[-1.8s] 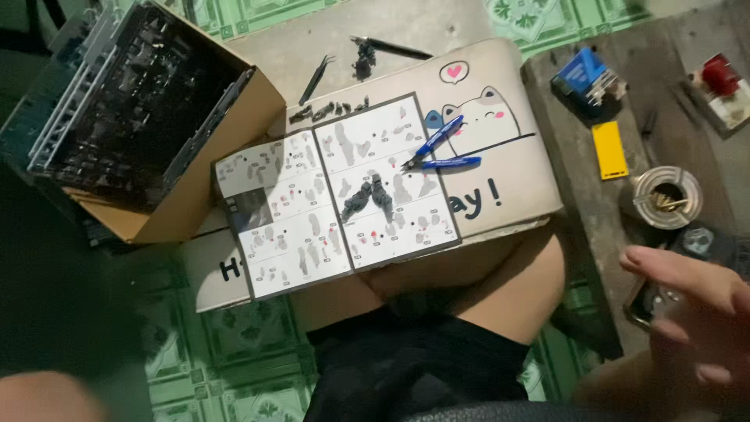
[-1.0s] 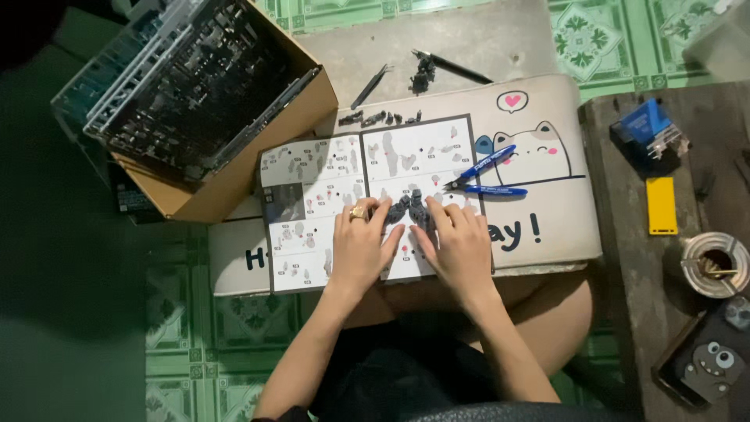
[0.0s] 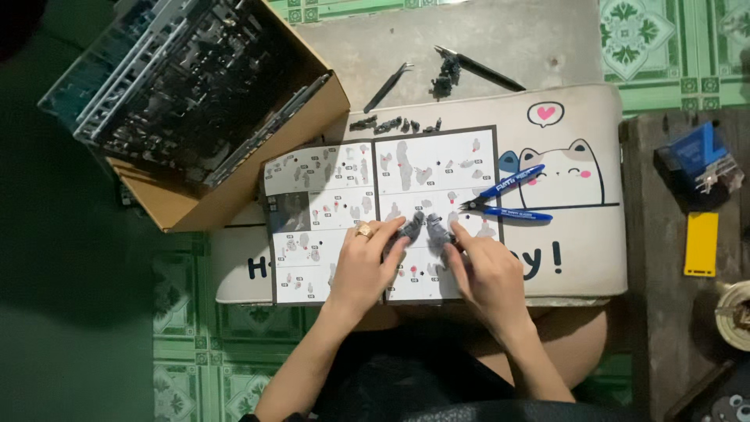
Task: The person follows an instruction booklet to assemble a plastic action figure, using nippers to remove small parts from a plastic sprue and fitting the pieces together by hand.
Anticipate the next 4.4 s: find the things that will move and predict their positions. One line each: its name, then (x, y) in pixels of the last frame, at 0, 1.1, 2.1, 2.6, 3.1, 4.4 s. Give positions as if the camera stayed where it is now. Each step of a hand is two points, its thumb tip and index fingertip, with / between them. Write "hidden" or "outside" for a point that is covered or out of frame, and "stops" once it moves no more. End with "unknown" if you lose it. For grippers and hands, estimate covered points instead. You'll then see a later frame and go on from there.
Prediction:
cardboard box of plastic sprues: (213, 111) (201, 78) (196, 90) stops
left hand: (407, 239)/(405, 220) (201, 172)/(182, 159) (327, 214)/(301, 173) (325, 209)/(300, 172) (315, 217)/(297, 178) outside
right hand: (449, 247)/(452, 226) (442, 230)/(440, 191) outside/(327, 375) outside (486, 325)/(481, 295) (505, 240)/(512, 211)

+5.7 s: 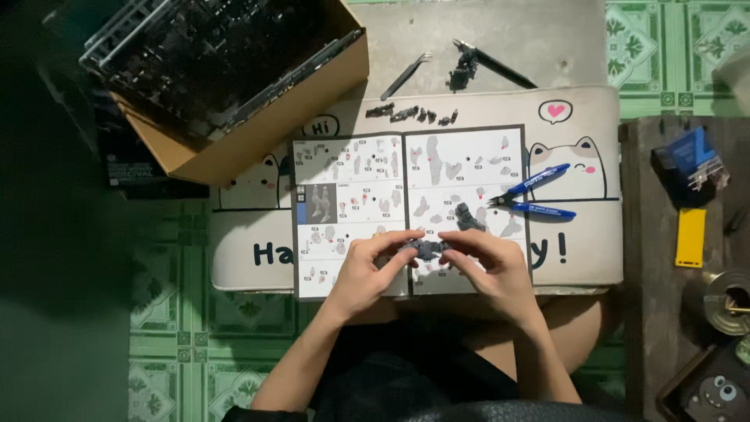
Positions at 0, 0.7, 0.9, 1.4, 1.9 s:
dark grey model leg assembly: (423, 250) (385, 218) (391, 219) (384, 220) (373, 229)
dark grey model leg assembly: (468, 220) (468, 220) (468, 220) (468, 220) (490, 224)
blue-handled nippers: (530, 197) (528, 194) (529, 206) (555, 203) (560, 208)
left hand: (415, 251)/(423, 234) (372, 227)/(372, 209) (399, 243)/(385, 211) (388, 239)/(377, 210) (380, 238)/(366, 223)
right hand: (447, 253)/(439, 234) (512, 234)/(508, 199) (533, 226)/(530, 187) (538, 224)/(572, 193) (503, 242)/(501, 222)

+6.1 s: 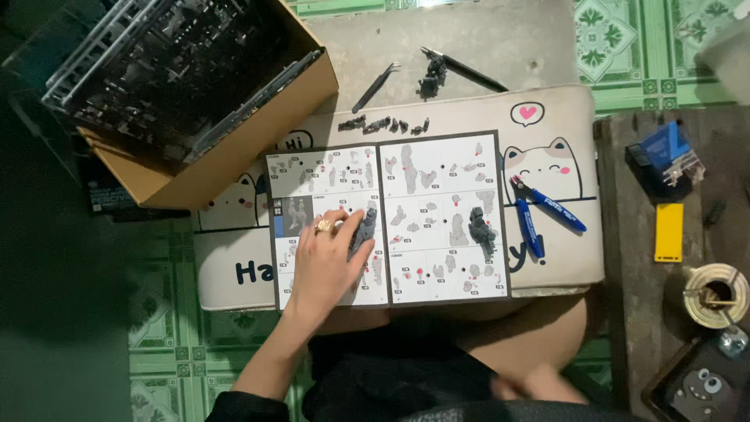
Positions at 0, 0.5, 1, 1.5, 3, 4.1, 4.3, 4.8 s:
dark grey model leg assembly: (363, 231) (350, 242) (372, 240) (392, 242) (409, 251) stops
small dark plastic part: (394, 125) (391, 123) (427, 154) (453, 203) (463, 258) (465, 240) (465, 243) (458, 248)
small dark plastic part: (403, 127) (420, 142) (438, 159) hidden (464, 186) stops
left hand: (370, 243)/(359, 214) (354, 255)/(357, 233) (369, 254)/(376, 234) (389, 255)/(396, 236) (424, 253)/(427, 240) (416, 255)/(419, 243) stops
right hand: (493, 369)/(485, 374) (402, 136)/(398, 122) (433, 162)/(419, 156) (457, 209)/(448, 199) (463, 272)/(461, 254) (465, 247)/(468, 233) (466, 256)/(466, 234) (469, 257)/(459, 246)

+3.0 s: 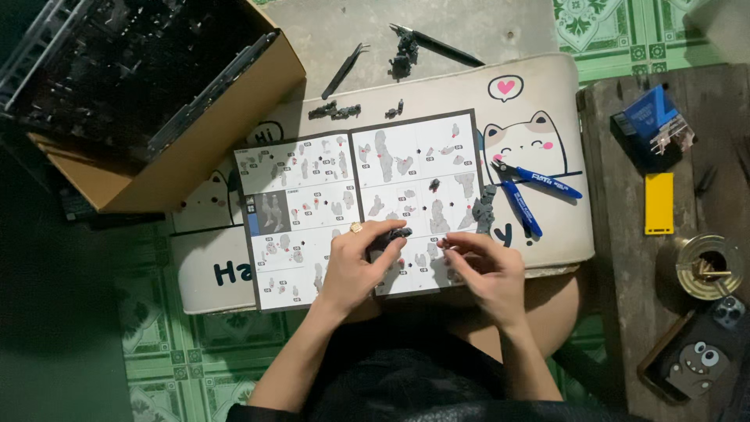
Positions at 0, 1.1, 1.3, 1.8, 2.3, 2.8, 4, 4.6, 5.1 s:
dark grey model leg assembly: (388, 240) (384, 243) (384, 241) (385, 242) (384, 243) (385, 242) (396, 253) (403, 271) (411, 280)
small dark plastic part: (444, 244) (445, 225) (445, 228) (439, 234) (443, 217) (454, 208) (425, 245) (422, 264) (428, 275)
left hand: (404, 241)/(406, 228) (397, 244)/(399, 231) (397, 244)/(400, 230) (397, 244)/(400, 231) (398, 245)/(400, 232) (399, 245)/(402, 232) (406, 256)/(406, 244) (404, 270)/(408, 260) (413, 281)/(415, 269)
right hand: (446, 258)/(443, 240) (446, 232)/(448, 217) (448, 241)/(447, 219) (452, 242)/(441, 232) (449, 227)/(445, 212) (464, 214)/(458, 206) (431, 253)/(431, 241) (425, 271)/(425, 262) (430, 283)/(430, 272)

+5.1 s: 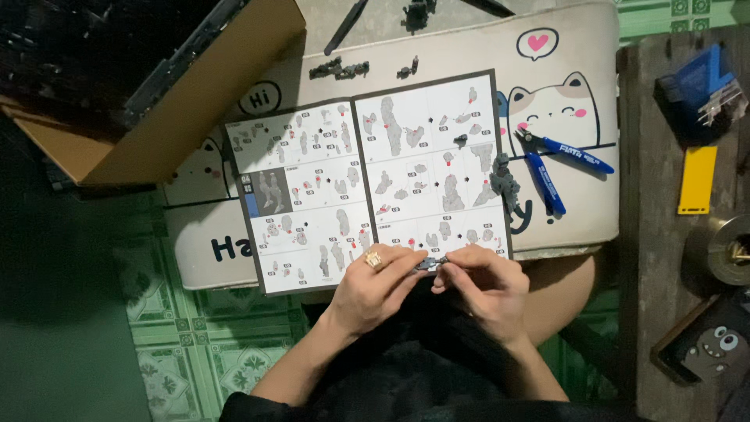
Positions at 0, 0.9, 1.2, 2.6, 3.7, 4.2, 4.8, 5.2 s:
dark grey model leg assembly: (423, 265) (422, 271) (429, 279) (414, 291) (426, 297) (408, 278) (405, 276) (411, 266)
small dark plastic part: (442, 260) (442, 264) (444, 274) (439, 290) (442, 294) (450, 274) (454, 268) (454, 267)
left hand: (425, 266)/(428, 253) (430, 272)/(430, 262) (429, 279)/(434, 276) (420, 294)/(424, 280) (422, 305)/(425, 297) (417, 282)/(421, 270) (414, 271)/(424, 262) (398, 266)/(422, 249)
right hand: (443, 267)/(444, 256) (442, 270)/(445, 260) (443, 278)/(446, 275) (443, 299)/(448, 287) (447, 300)/(452, 287) (463, 281)/(451, 264) (460, 270)/(455, 258) (461, 264)/(455, 254)

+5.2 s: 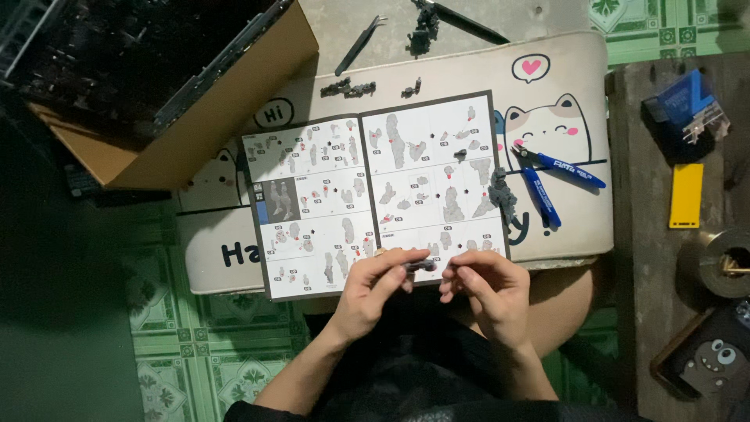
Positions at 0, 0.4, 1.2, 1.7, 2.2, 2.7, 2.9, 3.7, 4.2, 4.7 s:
dark grey model leg assembly: (414, 267) (412, 276) (409, 235) (400, 234) (383, 248) (394, 252) (396, 253) (342, 238) (377, 228) (410, 219)
small dark plastic part: (455, 271) (452, 277) (462, 253) (463, 251) (474, 255) hidden hidden hidden hidden hidden
left hand: (402, 267)/(424, 251) (401, 270)/(425, 261) (401, 247)/(409, 207) (397, 249)/(404, 211) (387, 251)/(397, 236) (405, 256)/(410, 243) (411, 251)/(415, 238) (355, 241)/(352, 209) (402, 239)/(406, 211) (403, 245)/(406, 221)
right hand: (461, 268)/(456, 259) (459, 285)/(454, 269) (470, 268)/(461, 242) (463, 266)/(461, 241) (477, 266)/(471, 245) (495, 241)/(495, 225) (498, 219)/(499, 206) (479, 237)/(469, 224) (441, 227)/(430, 216) (440, 227)/(428, 207)

